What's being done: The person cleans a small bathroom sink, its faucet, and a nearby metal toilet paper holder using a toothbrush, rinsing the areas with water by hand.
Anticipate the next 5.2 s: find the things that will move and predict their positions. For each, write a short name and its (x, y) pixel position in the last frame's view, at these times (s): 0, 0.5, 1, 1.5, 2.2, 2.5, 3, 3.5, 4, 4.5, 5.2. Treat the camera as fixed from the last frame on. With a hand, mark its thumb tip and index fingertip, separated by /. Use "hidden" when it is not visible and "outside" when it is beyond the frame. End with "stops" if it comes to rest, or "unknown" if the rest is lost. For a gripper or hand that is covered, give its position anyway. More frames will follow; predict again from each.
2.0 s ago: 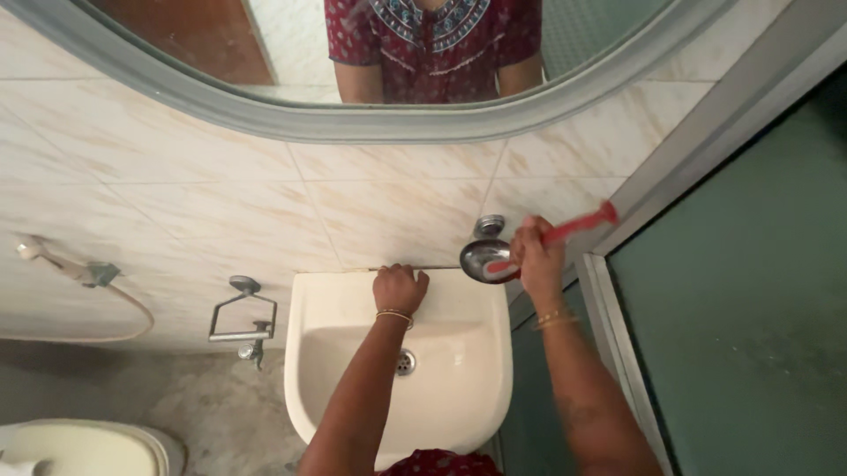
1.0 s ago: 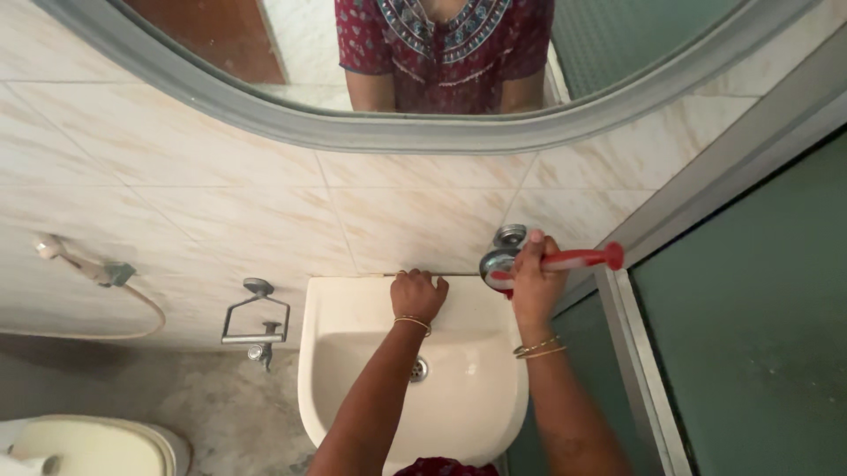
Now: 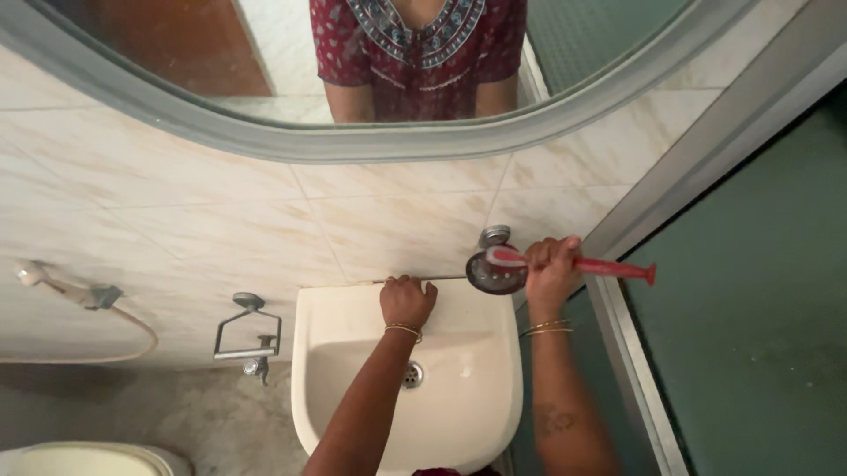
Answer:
red and white scrub brush: (568, 264) (564, 270) (423, 414) (414, 398) (404, 379) stops
left hand: (428, 283)/(417, 289) (415, 302)/(403, 295) (362, 367)/(363, 345) (420, 306)/(415, 298) (408, 326)/(405, 293) (419, 311)/(400, 306) (402, 345)/(413, 344) (404, 346)/(417, 343) (400, 347)/(413, 345) (361, 374)/(368, 368) (414, 348)/(425, 344)
right hand: (577, 241)/(555, 262) (532, 256)/(528, 276) (424, 421)/(425, 410) (424, 363)/(421, 366) (377, 357)/(374, 365) (398, 338)/(389, 342) (442, 302)/(446, 315) (510, 274)/(513, 264) (479, 303)/(479, 293) (384, 346)/(385, 353) (477, 257)/(481, 273)

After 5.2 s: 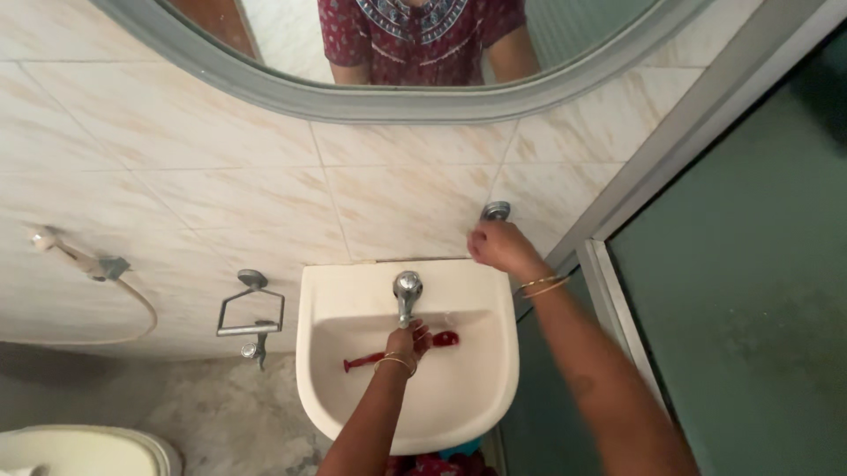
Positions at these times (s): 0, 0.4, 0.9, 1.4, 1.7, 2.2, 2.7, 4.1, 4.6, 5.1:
small thin scraper piece: hidden hidden hidden hidden hidden hidden hidden (551, 246) (556, 251) (430, 338)
left hand: (412, 325)/(422, 322) (411, 323)/(416, 322) (409, 320)/(414, 321) (358, 348)/(365, 348) (375, 346)/(384, 343) (406, 331)/(412, 331) (388, 292)/(391, 292) (417, 288)/(415, 287) (423, 291)/(409, 275) (398, 302)/(407, 288)
right hand: (475, 230)/(480, 245) (531, 231)/(519, 228) (493, 260)/(470, 259) (388, 327)/(384, 333) (410, 317)/(408, 323) (498, 244)/(498, 239) (485, 302)/(500, 256) (541, 253)/(542, 232) (548, 252)/(552, 233) (442, 350)/(432, 328)

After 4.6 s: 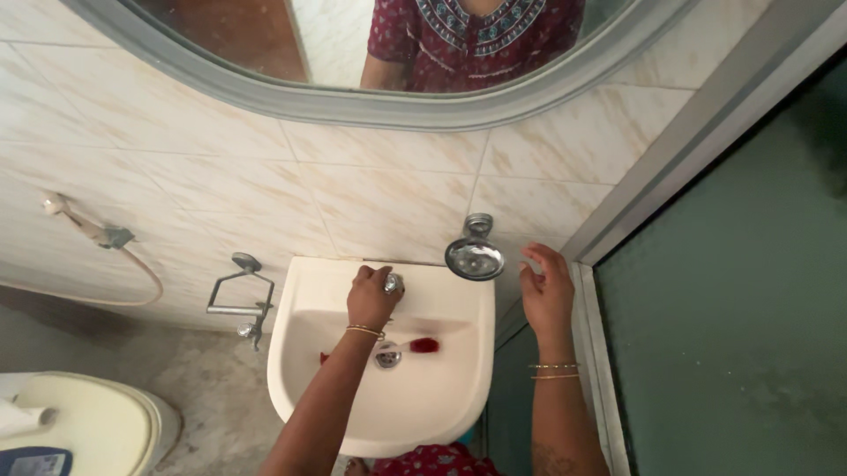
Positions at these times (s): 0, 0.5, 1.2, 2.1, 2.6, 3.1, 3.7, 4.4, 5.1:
small thin scraper piece: (532, 266) (393, 335) hidden (435, 327) (443, 323) hidden hidden hidden (501, 231)
left hand: (401, 288)/(390, 269) (375, 294)/(388, 282) (401, 308)/(423, 295) (428, 332)/(429, 325) (439, 321)/(441, 320) (462, 275)/(446, 242) (462, 274)/(447, 243) (463, 275)/(448, 244) (396, 280)/(391, 261)
right hand: (524, 266)/(530, 246) (403, 349)/(396, 325) (411, 335)/(410, 328) (437, 335)/(439, 321) (451, 329)/(450, 317) (467, 256)/(468, 254) (459, 252)/(464, 250) (463, 250)/(466, 252) (508, 235)/(502, 227)

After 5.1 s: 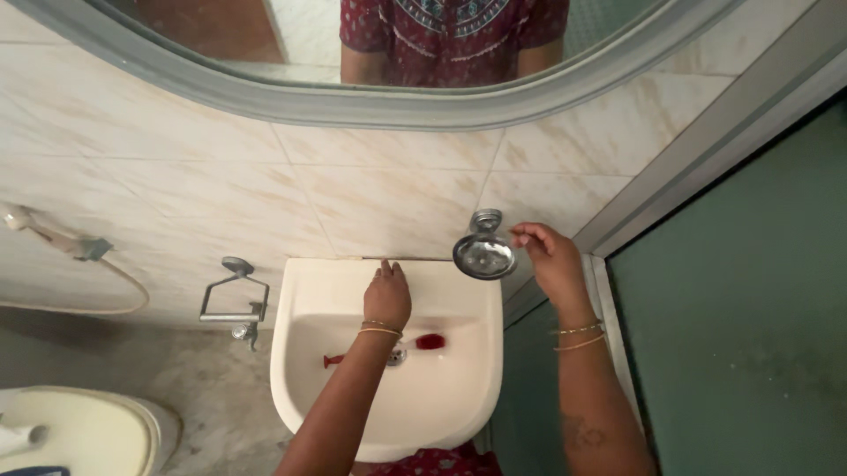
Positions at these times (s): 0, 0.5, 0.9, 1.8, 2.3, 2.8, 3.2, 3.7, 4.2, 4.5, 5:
small thin scraper piece: (513, 234) hidden hidden hidden (489, 243) hidden hidden hidden (514, 247) (502, 243) (501, 246)
left hand: (402, 286)/(395, 266) (413, 306)/(408, 262) (418, 312)/(412, 264) (428, 315)/(415, 269) (427, 314)/(416, 271) stops
right hand: (521, 238)/(515, 229) (488, 257)/(489, 249) (476, 262)/(475, 261) (480, 264)/(474, 265) (500, 251)/(487, 237) (490, 269)/(487, 266) (481, 267)/(476, 266) (479, 266)/(474, 266) (520, 249)/(524, 242) (504, 245)/(504, 245) (504, 248)/(505, 246)

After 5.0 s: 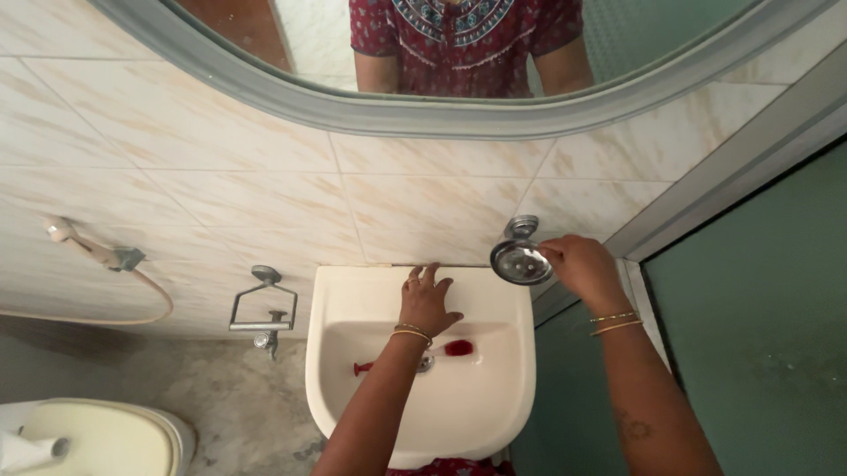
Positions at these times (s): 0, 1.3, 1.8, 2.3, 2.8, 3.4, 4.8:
left hand: (459, 318)/(450, 282) (462, 318)/(452, 283) (460, 319)/(451, 284) (457, 320)/(450, 284) (459, 321)/(451, 285) (461, 317)/(454, 284) (443, 311)/(452, 286)
right hand: (542, 252)/(541, 250) (527, 248)/(524, 240) (514, 253)/(512, 249) (513, 254)/(511, 251) (517, 246)/(514, 244) (523, 259)/(522, 255) (537, 257)/(535, 251)

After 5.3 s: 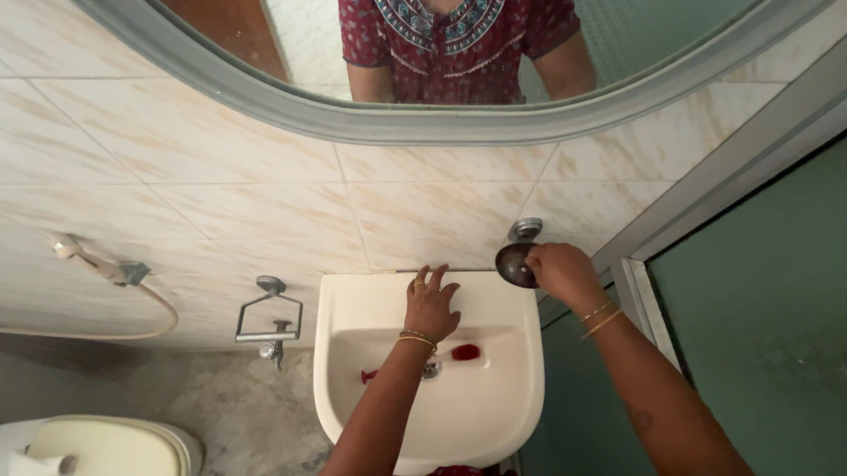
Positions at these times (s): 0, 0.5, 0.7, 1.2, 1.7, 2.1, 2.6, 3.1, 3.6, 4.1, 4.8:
right hand: (531, 260)/(536, 265) (528, 261)/(533, 262) (536, 267)/(541, 265) (540, 266)/(543, 265) (533, 261)/(538, 265) (535, 261)/(533, 261) (548, 250)/(542, 250) (552, 261)/(552, 262) (528, 276)/(530, 277) (532, 251)/(524, 247) (519, 260)/(519, 259)

